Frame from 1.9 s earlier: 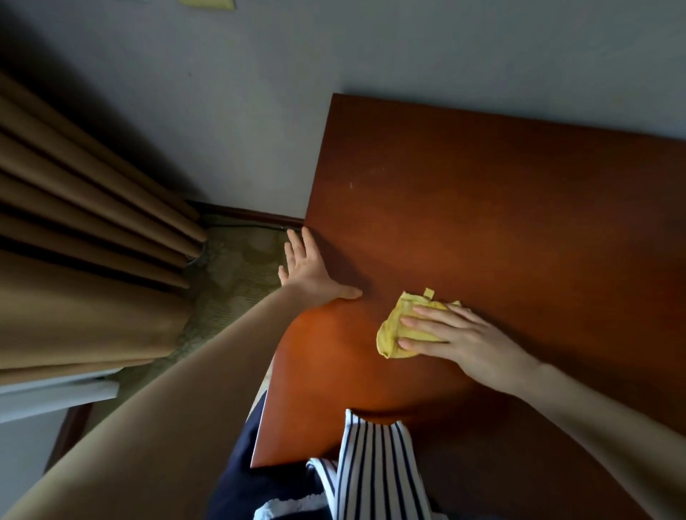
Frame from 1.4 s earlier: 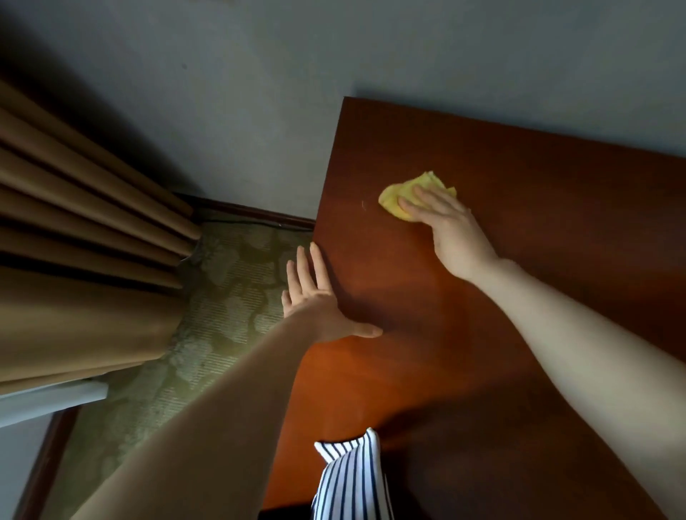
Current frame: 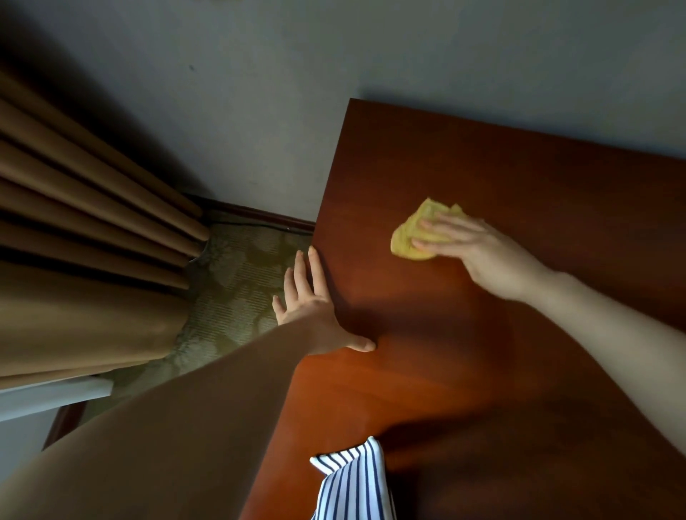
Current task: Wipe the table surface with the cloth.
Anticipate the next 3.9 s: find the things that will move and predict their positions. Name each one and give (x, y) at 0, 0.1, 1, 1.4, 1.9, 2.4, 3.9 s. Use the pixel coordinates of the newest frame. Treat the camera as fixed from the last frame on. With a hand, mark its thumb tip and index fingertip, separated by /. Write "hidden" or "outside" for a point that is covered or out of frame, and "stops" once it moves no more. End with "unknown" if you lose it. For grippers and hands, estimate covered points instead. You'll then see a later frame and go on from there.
yellow cloth: (419, 195) (418, 194) (350, 195) (415, 291) (532, 202) (455, 137) (504, 133)

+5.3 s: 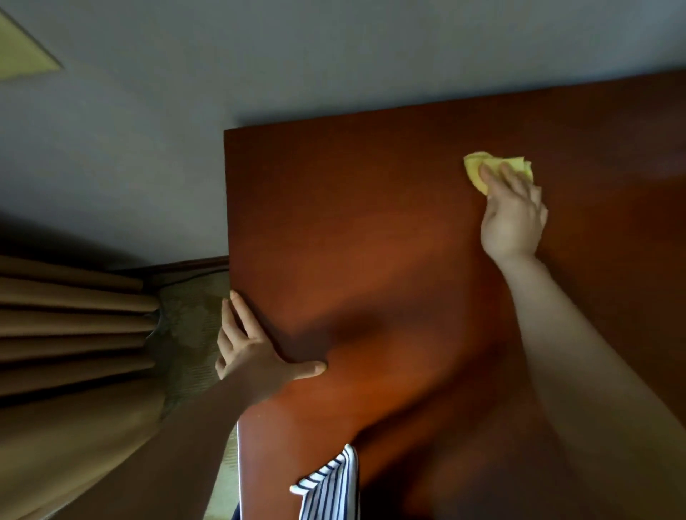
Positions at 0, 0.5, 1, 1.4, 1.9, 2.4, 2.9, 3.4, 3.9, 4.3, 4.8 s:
yellow cloth: (497, 172) (410, 114) (315, 263) (417, 269) (473, 143) (385, 226) (297, 437) (240, 292) (270, 347) (386, 458) (499, 305)
left hand: (327, 364)/(227, 287) (327, 362)/(224, 287) (326, 362)/(228, 284) (327, 365)/(232, 284) (327, 363)/(229, 287) (327, 365)/(232, 286) (224, 371)/(214, 345) (218, 437)/(216, 401) (228, 409)/(235, 374) (383, 397)/(347, 321) (432, 411)/(391, 304)
right hand: (496, 197)/(484, 166) (382, 134)/(392, 109) (330, 297)/(298, 276) (447, 298)/(404, 278) (484, 173)/(462, 136) (390, 258)/(365, 225) (311, 470)/(283, 457) (257, 311)/(236, 297) (286, 377)/(259, 364) (419, 490)/(375, 480) (526, 330)/(494, 318)

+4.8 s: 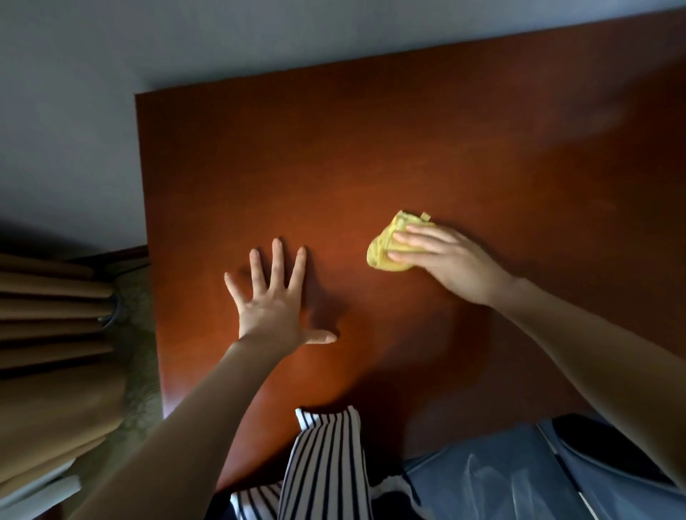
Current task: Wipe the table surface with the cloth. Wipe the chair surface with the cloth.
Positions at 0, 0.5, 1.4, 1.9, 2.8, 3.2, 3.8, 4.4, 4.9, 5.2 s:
yellow cloth: (399, 241) (443, 141) (325, 382) (171, 485) (537, 373) (445, 386) outside outside outside outside
left hand: (339, 335)/(298, 244) (340, 333)/(298, 242) (230, 417)/(230, 356) (191, 435)/(192, 373) (345, 434)/(335, 368) (273, 465)/(273, 404) outside outside outside outside
right hand: (424, 261)/(393, 252) (449, 166)/(432, 132) (316, 416)/(309, 369) outside/(152, 501) (532, 412)/(528, 358) (438, 424)/(436, 367) outside outside outside outside

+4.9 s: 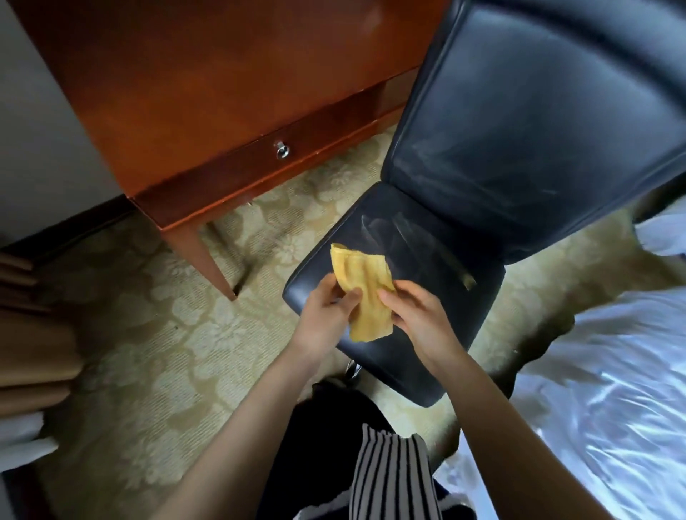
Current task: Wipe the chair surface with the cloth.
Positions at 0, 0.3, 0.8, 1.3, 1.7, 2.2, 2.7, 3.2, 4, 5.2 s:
yellow cloth: (363, 292) (351, 310) (348, 322) (372, 251) (363, 238) (398, 300) (413, 317) (382, 349) (349, 301) (337, 285)
left hand: (356, 290)/(357, 284) (341, 315)/(344, 308) (303, 347)/(301, 330) (316, 290)/(309, 275) (311, 279)/(301, 264) (330, 318)/(310, 304) (347, 346)/(332, 336) (338, 345)/(333, 325) (337, 346)/(333, 328) (321, 352)/(322, 336)
right hand: (378, 292)/(378, 287) (372, 311)/(377, 305) (366, 306)/(361, 306) (371, 248)/(379, 235) (363, 239)/(362, 225) (402, 300)/(394, 294) (403, 322)/(401, 309) (373, 365)/(368, 350) (341, 312)/(333, 301) (327, 294)/(319, 286)

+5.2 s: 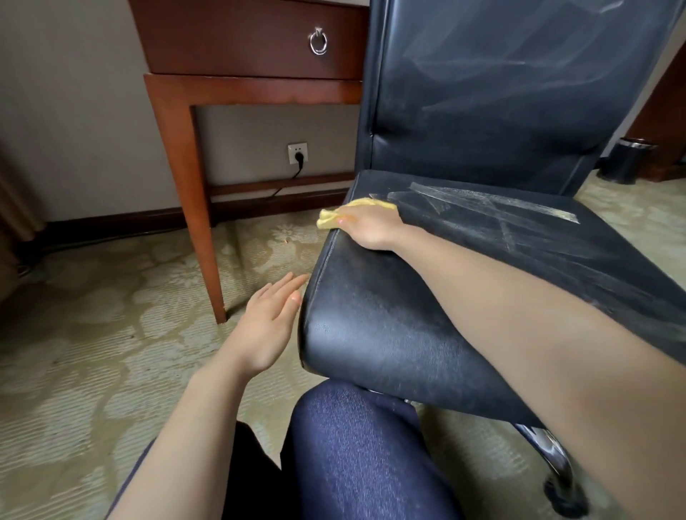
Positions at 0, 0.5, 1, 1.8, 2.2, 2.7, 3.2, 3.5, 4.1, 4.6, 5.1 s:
yellow cloth: (356, 212) (354, 291) (434, 263) (390, 292) (372, 272) (369, 213) (353, 289) (409, 334) (361, 241) (373, 327) (494, 301)
left hand: (296, 289)/(309, 269) (296, 288)/(303, 269) (342, 326)/(328, 265) (303, 289)/(310, 263) (302, 290)/(309, 267) (290, 288)/(305, 265) (287, 288)/(301, 259) (290, 306)/(311, 272) (279, 325)/(306, 275) (261, 321)/(283, 291) (271, 320)/(299, 288)
right hand: (336, 216)/(328, 218) (334, 335)/(314, 313) (424, 268)/(400, 260) (369, 326)/(353, 298) (361, 293)/(343, 270) (346, 211)/(341, 208) (338, 326)/(312, 305) (400, 383)/(377, 361) (337, 248)/(327, 238) (356, 378)/(337, 356) (473, 306)/(445, 293)

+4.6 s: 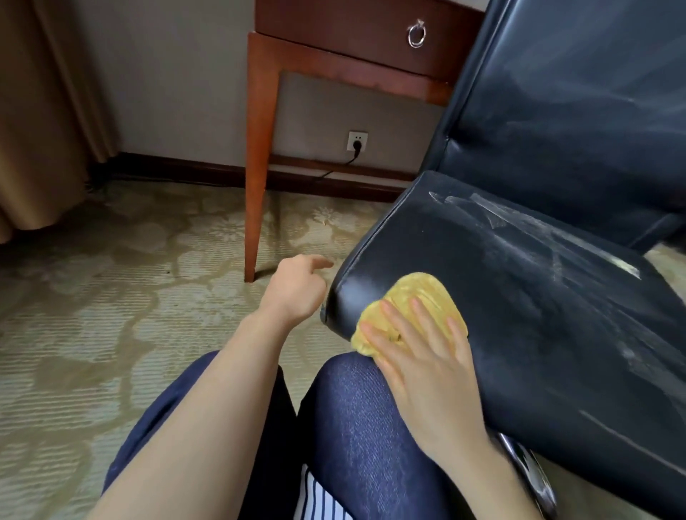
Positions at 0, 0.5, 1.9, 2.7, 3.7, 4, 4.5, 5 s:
yellow cloth: (411, 314) (537, 321) (383, 265) outside (582, 343) outside outside (586, 333)
left hand: (304, 282)/(328, 261) (313, 284)/(344, 263) (314, 281)/(347, 277) (516, 334)/(491, 299) (489, 315)/(514, 301) (487, 320)/(516, 297) (480, 320)/(516, 294) (477, 317)/(511, 294)
right hand: (384, 356)/(368, 332) (516, 319)/(487, 303) (354, 289)/(336, 270) (658, 407)/(627, 370) (542, 348)/(533, 316) (646, 452)/(646, 413) outside (554, 337)/(544, 309)

